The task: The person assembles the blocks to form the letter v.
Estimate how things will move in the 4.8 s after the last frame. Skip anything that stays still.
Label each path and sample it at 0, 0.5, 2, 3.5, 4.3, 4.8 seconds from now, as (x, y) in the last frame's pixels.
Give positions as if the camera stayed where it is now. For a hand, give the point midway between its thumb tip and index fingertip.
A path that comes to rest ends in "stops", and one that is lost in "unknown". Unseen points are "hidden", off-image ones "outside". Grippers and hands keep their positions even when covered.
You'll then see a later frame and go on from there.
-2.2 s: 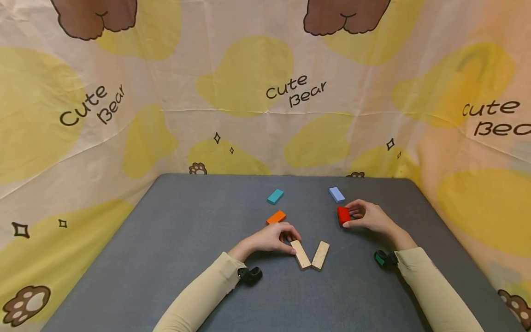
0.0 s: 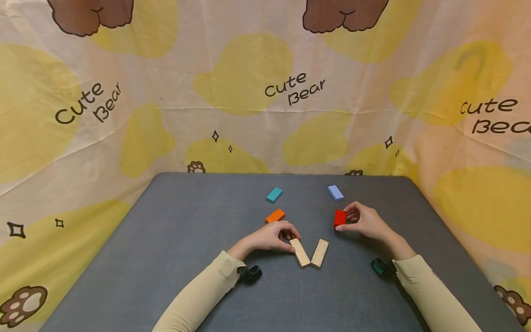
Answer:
red block: (340, 218) (337, 219) (331, 225) (328, 230) stops
right hand: (339, 220) (335, 221) (328, 228) (326, 232) stops

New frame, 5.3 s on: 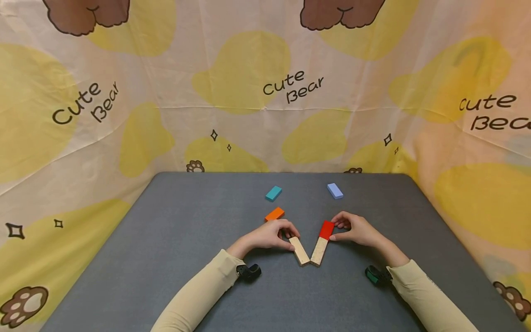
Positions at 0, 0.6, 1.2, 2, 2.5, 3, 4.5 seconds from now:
right hand: (329, 231) (332, 226) (336, 208) (338, 195) (337, 193) (333, 190) (332, 192)

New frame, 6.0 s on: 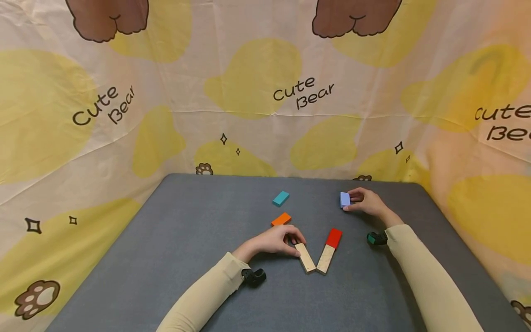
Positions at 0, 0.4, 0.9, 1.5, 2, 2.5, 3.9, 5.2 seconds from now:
lavender blue block: (345, 199) (346, 200) (347, 199) (349, 201) (350, 204) (351, 207) (346, 216) (342, 218)
right hand: (344, 201) (345, 202) (346, 201) (349, 203) (350, 206) (350, 210) (347, 219) (342, 221)

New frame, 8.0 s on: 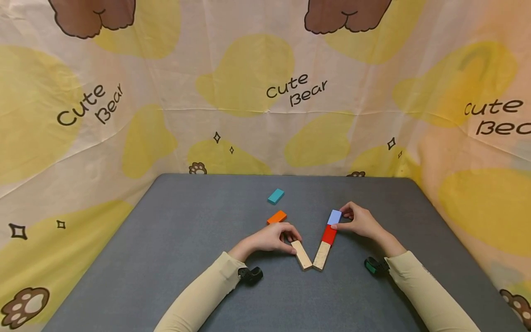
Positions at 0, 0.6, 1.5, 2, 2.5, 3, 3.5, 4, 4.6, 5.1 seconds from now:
left hand: (296, 248) (296, 248) (296, 248) (296, 248) (294, 241) (291, 232) (283, 221) (278, 217) stops

